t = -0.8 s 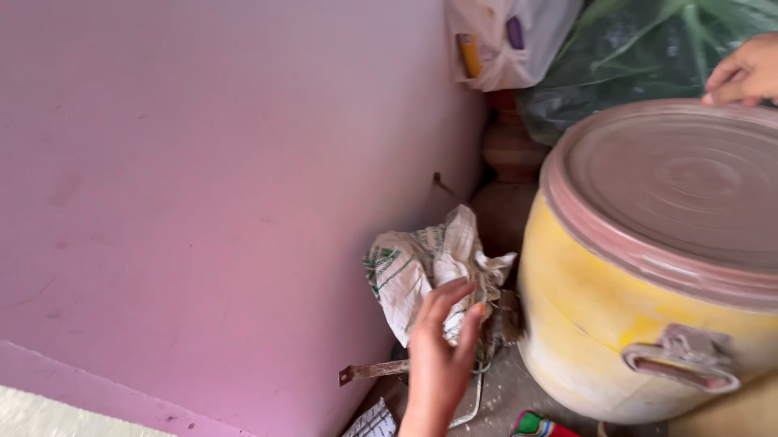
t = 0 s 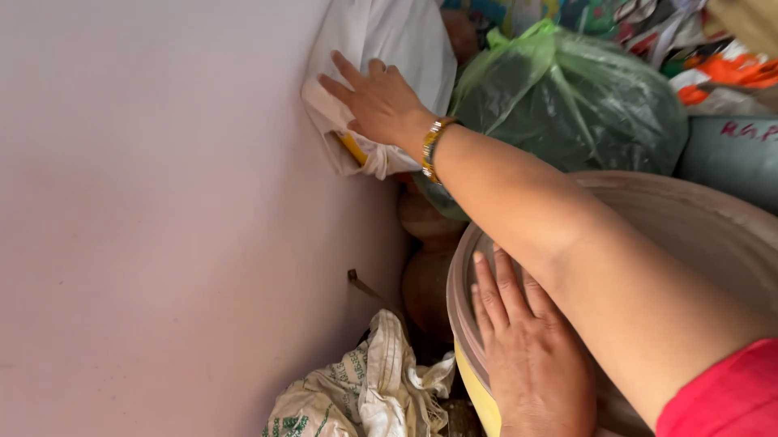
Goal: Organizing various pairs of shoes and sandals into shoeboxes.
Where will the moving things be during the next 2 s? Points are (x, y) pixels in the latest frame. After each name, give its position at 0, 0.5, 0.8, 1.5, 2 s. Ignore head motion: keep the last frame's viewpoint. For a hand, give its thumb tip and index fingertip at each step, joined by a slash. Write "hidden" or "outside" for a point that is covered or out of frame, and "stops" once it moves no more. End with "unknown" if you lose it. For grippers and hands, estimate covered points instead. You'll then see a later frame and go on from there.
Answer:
white plastic bag containing a shoebox: (383, 67) (402, 73) (462, 33) (405, 104) (407, 101)
left hand: (554, 305)/(510, 253) (550, 298)/(513, 236) (557, 308)/(519, 248) (546, 299)/(511, 249) (523, 289)/(506, 247)
right hand: (356, 124)/(326, 71) (424, 18)/(428, 13) (535, 26)/(532, 29) (443, 142)/(449, 97) (420, 117)/(422, 88)

